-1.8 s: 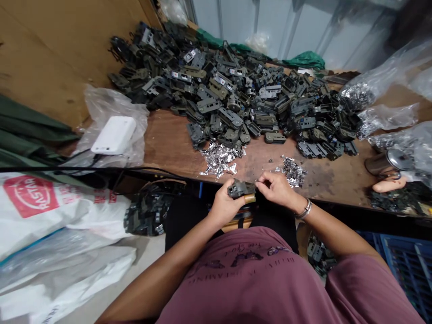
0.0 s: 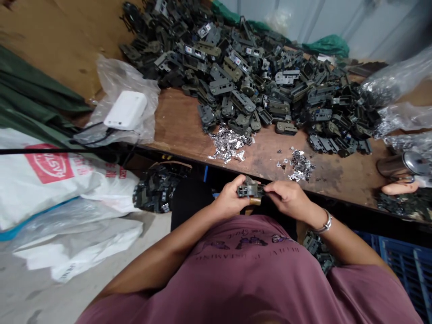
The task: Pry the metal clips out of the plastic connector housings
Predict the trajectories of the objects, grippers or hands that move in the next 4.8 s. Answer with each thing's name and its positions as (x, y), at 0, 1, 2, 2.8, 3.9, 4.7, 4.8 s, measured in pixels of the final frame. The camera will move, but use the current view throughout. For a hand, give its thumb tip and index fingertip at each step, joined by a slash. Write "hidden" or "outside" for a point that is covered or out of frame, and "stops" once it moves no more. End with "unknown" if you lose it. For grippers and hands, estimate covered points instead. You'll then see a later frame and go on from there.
dark plastic connector housing: (250, 190) (244, 189) (235, 191) (237, 185) (240, 187) (236, 193) (236, 193)
left hand: (259, 200)/(256, 187) (249, 208)/(250, 183) (243, 181)/(240, 176) (245, 188)/(242, 178) (244, 196)/(239, 188) (247, 195)/(240, 198) (244, 194)/(236, 202)
right hand: (270, 192)/(263, 193) (259, 184)/(255, 177) (245, 162)/(247, 163) (245, 180)/(240, 180) (247, 188)/(240, 188) (253, 194)/(248, 189) (252, 195)/(248, 192)

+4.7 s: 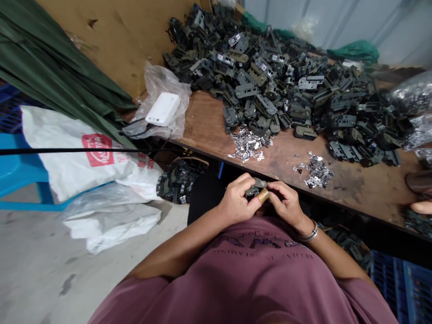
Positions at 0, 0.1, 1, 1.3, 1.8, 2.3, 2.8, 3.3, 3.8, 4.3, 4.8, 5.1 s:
dark plastic connector housing: (254, 191) (253, 191) (253, 192) (256, 193) (258, 190) (257, 196) (259, 192) (258, 194) (250, 185) (240, 194) hidden hidden
dark plastic connector housing: (305, 132) (305, 132) (305, 132) (305, 132) (305, 132) (305, 132) (305, 132) (305, 132) (305, 132) (305, 132) (304, 132) (300, 144)
left hand: (265, 193)/(258, 196) (262, 192)/(254, 199) (268, 199)/(263, 178) (267, 205)/(264, 189) (256, 198)/(261, 188) (258, 202)/(263, 189) (260, 202)/(261, 195) (263, 202)/(260, 193) (256, 184)/(251, 192) (245, 175)/(249, 180) (252, 177)/(250, 178) (268, 188)/(264, 193)
right hand: (269, 194)/(265, 189) (268, 195)/(264, 191) (270, 193)/(269, 182) (262, 191)/(256, 186) (264, 190)/(258, 188) (266, 192)/(268, 191) (265, 194)/(262, 192) (265, 197)/(259, 189) (268, 197)/(264, 194) (280, 189)/(276, 185) (310, 141)/(310, 132) (310, 144)/(306, 143)

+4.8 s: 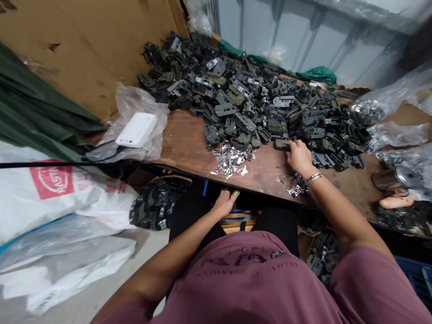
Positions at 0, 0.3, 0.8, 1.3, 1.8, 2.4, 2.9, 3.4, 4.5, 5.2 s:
dark plastic connector housing: (283, 145) (280, 156) (247, 194) (236, 191) (243, 195) (239, 205) (240, 207) (240, 206) (229, 204) (234, 200)
left hand: (238, 192)/(237, 193) (254, 202)/(251, 207) (255, 200)/(253, 199) (248, 198)/(240, 194) (255, 202)/(245, 194) (250, 213)/(248, 201) (251, 215)/(248, 204) (250, 213)/(245, 201) (240, 199)/(240, 189) (242, 206)/(240, 198)
right hand: (289, 152)/(289, 144) (290, 155)/(286, 155) (281, 166)/(281, 165) (270, 174)/(265, 172) (260, 191)/(258, 193) (258, 206)/(250, 207) (257, 207)/(251, 208) (252, 200)/(250, 196) (247, 189)/(248, 187) (246, 198)/(240, 198)

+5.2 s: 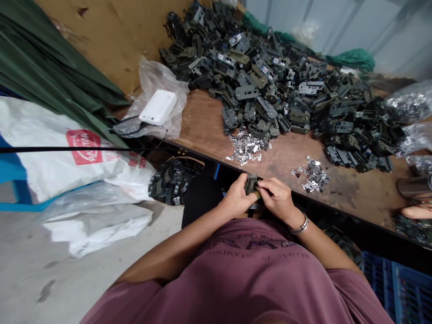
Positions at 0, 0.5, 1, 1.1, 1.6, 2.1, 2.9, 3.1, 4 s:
dark plastic connector housing: (252, 187) (251, 190) (238, 196) (235, 197) (236, 200) hidden hidden hidden hidden
dark plastic connector housing: (299, 130) (299, 130) (299, 130) (299, 130) (299, 130) (289, 134) (258, 186) (259, 192) (257, 200)
right hand: (261, 187)/(254, 186) (262, 193)/(256, 185) (265, 194)/(262, 190) (266, 193)/(263, 188) (285, 145)/(286, 137) (290, 145)/(290, 144) (286, 177)/(284, 177) (274, 193)/(270, 194) (271, 208)/(262, 207)

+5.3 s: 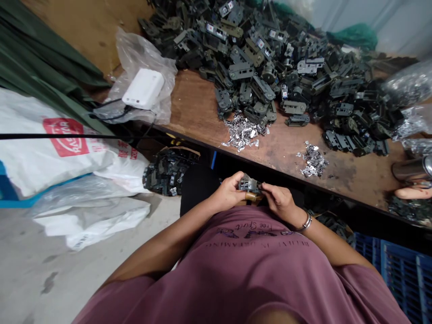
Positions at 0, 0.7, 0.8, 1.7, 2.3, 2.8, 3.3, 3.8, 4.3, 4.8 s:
dark plastic connector housing: (250, 186) (250, 185) (249, 184) (243, 181) (241, 178) (248, 174) (250, 178) (247, 179) (238, 190) (228, 201)
left hand: (256, 196)/(249, 186) (258, 196)/(251, 186) (257, 195)/(249, 184) (251, 177)/(253, 168) (250, 171)/(248, 164) (256, 183)/(253, 172) (257, 187)/(252, 179) (260, 190)/(253, 179) unknown
right hand: (266, 193)/(259, 186) (265, 192)/(257, 184) (266, 192)/(258, 183) (257, 167)/(252, 163) (259, 161)/(264, 166) (255, 174)/(254, 175) (258, 179)/(254, 181) (262, 182)/(255, 178) (278, 164)/(277, 161) (279, 162)/(279, 159)

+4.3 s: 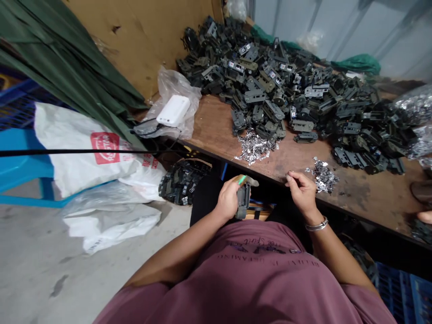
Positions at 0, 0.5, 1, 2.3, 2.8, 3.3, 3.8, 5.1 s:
dark plastic connector housing: (249, 201) (241, 211) (243, 189) hidden hidden hidden hidden hidden
dark plastic connector housing: (306, 137) (306, 137) (306, 137) (306, 137) (306, 137) (305, 139) (283, 183) (273, 193)

